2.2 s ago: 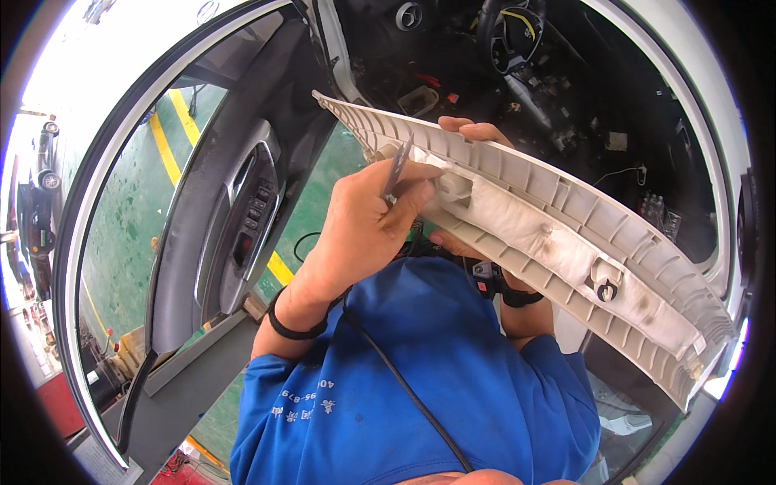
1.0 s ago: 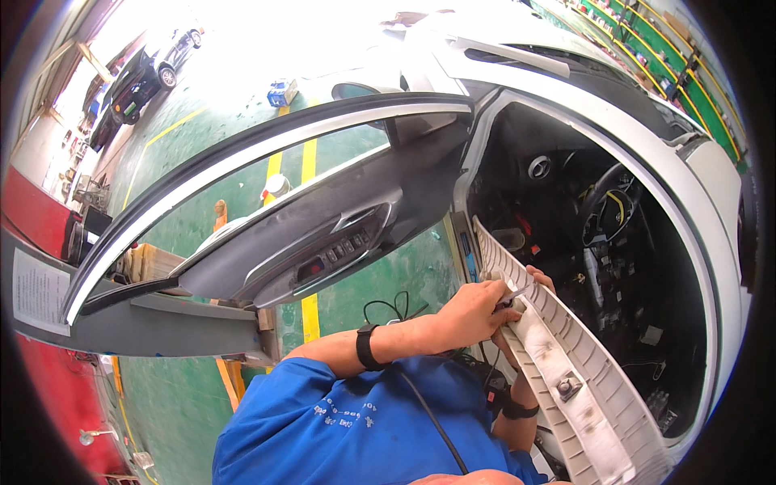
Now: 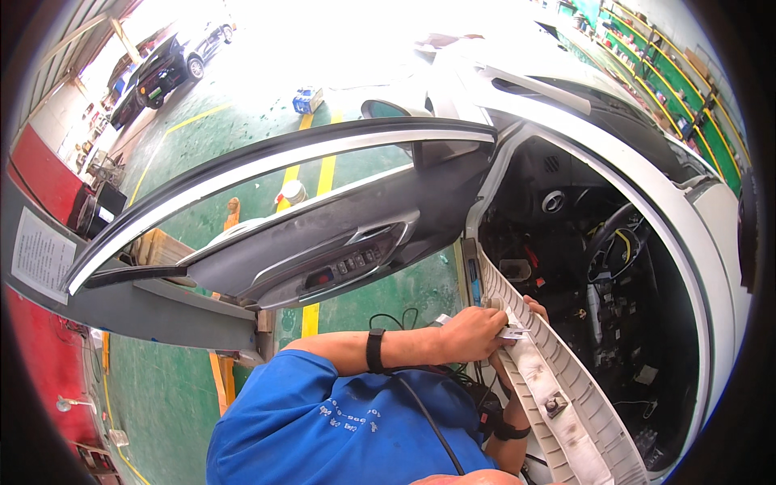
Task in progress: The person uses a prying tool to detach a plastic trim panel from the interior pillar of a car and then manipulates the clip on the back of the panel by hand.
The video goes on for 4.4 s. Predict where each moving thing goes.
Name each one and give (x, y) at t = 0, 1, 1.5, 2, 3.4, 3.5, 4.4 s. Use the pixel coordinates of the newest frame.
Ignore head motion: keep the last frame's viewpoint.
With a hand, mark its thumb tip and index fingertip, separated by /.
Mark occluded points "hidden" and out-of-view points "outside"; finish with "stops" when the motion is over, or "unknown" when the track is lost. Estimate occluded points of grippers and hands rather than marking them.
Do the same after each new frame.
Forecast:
beige plastic pillar trim panel: (540, 370) (539, 369) (543, 369) (539, 367) (546, 350) (541, 351) (515, 356)
forked metal prying tool: (504, 332) (500, 332) (492, 337) (494, 330) (446, 302) (438, 315) (485, 320)
left hand: (502, 340)/(496, 330) (504, 344)/(489, 337) (498, 343)/(488, 340) (497, 336)/(491, 330) (484, 337)/(492, 331) (489, 333)/(489, 330) (486, 323)/(485, 320)
right hand: (512, 328)/(529, 306) (515, 327)/(527, 306) (478, 355)/(518, 305) (509, 335)/(520, 305) (477, 347)/(513, 305) (476, 344)/(512, 304) (484, 381)/(543, 333)

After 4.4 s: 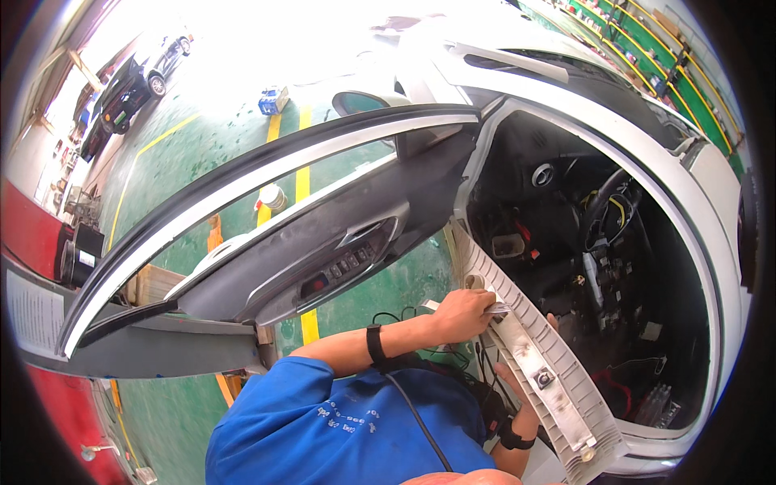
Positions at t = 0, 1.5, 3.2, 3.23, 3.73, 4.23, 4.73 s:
beige plastic pillar trim panel: (524, 343) (555, 372) (624, 221) (624, 215) (621, 185) (610, 125) (593, 136)
forked metal prying tool: (487, 309) (491, 291) (462, 225) (462, 223) (516, 165) (595, 49) (535, 36)
left hand: (489, 312)/(487, 308) (494, 300)/(485, 297) (477, 235)/(472, 237) (476, 233)/(472, 236) (529, 171)/(523, 178) (595, 66)/(577, 68) (527, 38)/(521, 33)
right hand: (496, 373)/(548, 317) (579, 383)/(556, 369) (662, 237)/(624, 224) (661, 230)/(624, 220) (648, 161)/(614, 167) (637, 128)/(610, 128) (636, 171)/(619, 168)

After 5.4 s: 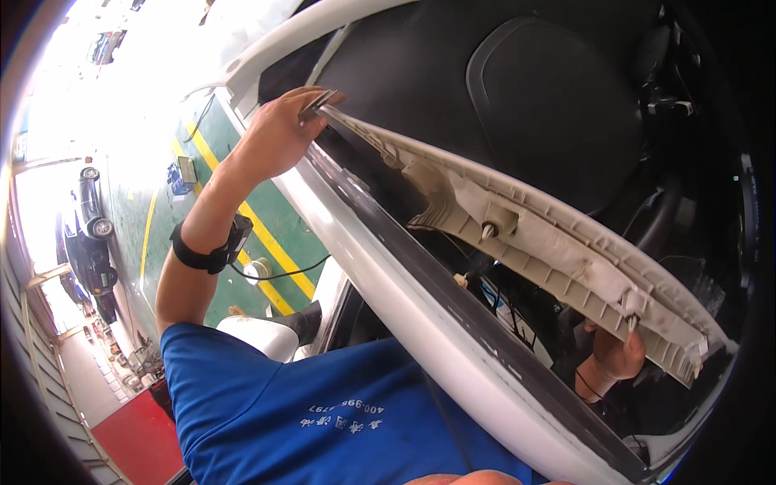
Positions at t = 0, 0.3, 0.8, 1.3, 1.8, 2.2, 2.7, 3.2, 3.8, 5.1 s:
beige plastic pillar trim panel: (527, 236) (504, 241) (478, 255) (453, 275) (438, 250) (439, 244) (466, 234) (463, 237) (448, 220) (449, 255)
forked metal prying tool: (312, 108) (308, 125) (298, 129) (296, 139) (277, 124) (274, 117) (274, 104) (294, 108) (296, 105) (285, 96)
left hand: (320, 117)/(337, 95) (310, 143)/(334, 131) (305, 144)/(328, 131) (298, 147)/(324, 128) (289, 125)/(296, 110) (288, 119)/(290, 113) (302, 106)/(305, 106) (308, 111)/(305, 108) (308, 104)/(307, 111) (301, 111)/(299, 113)
right hand: (627, 345)/(632, 289) (628, 355)/(644, 307) (582, 364)/(590, 319) (550, 376)/(554, 348) (546, 362)/(543, 344) (542, 360)/(559, 329) (562, 370)/(574, 343) (577, 355)/(585, 328) (611, 342)/(614, 321) (590, 377)/(603, 372)

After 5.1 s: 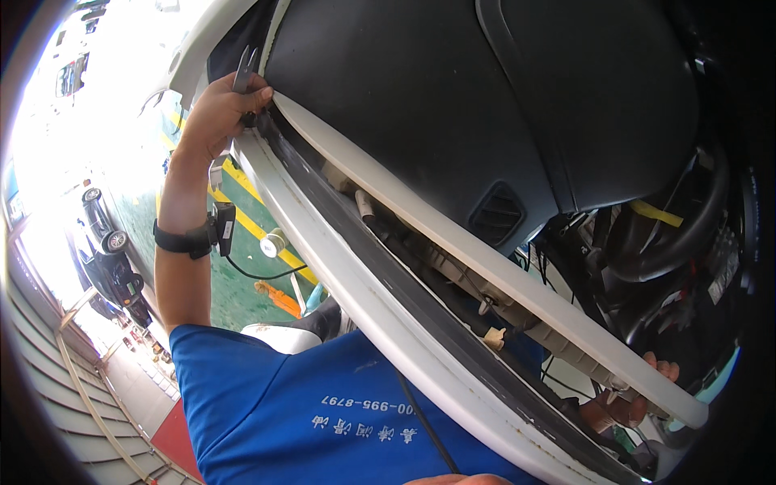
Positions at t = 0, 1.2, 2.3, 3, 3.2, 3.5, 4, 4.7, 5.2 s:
beige plastic pillar trim panel: (479, 261) (487, 301) (488, 316) (480, 327) (483, 324) (481, 331) (490, 315) (435, 303) (441, 280)
forked metal prying tool: (244, 78) (259, 80) (256, 78) (256, 78) (255, 79) (253, 78) (259, 77) (258, 78) (251, 81)
left hand: (268, 90)/(267, 92) (288, 102)/(275, 82) (280, 96)/(269, 87) (279, 95)/(272, 85) (278, 96)/(273, 88) (277, 95)/(271, 88) (283, 91)/(278, 84) (282, 95)/(275, 88) (274, 96)/(268, 92)
right hand: (623, 370)/(636, 367) (635, 427)/(628, 408) (624, 414)/(623, 391) (602, 415)/(607, 402) (605, 404)/(610, 395) (600, 409)/(605, 398) (616, 390)/(607, 377) (525, 366)/(499, 338) (514, 359)/(481, 320)

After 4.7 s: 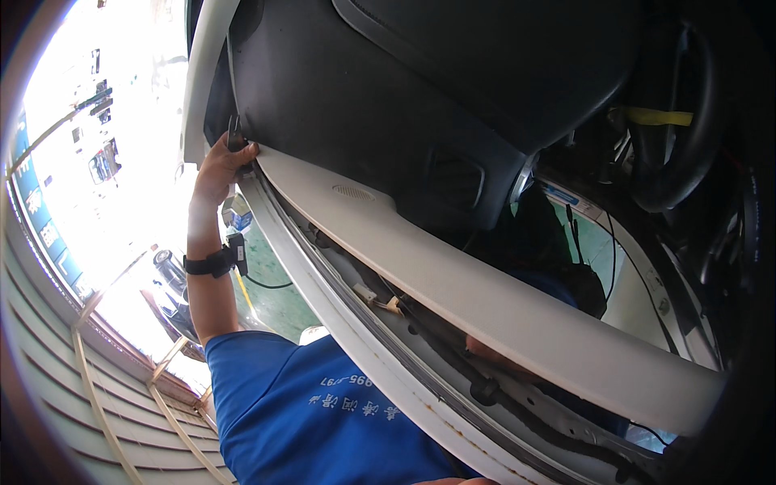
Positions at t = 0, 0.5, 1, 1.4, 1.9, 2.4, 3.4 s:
beige plastic pillar trim panel: (455, 281) (457, 257) (462, 242) (474, 224) (484, 214) stops
wire with white plug connector: (366, 295) (380, 308) (382, 274) (392, 277) (387, 283) (399, 284) (412, 296)
right hand: (431, 343)/(414, 313) (420, 335)/(389, 296) (435, 318)/(410, 293) (449, 311)/(397, 275) (420, 297)/(381, 283) (427, 305)/(384, 289) (423, 311)/(386, 300)

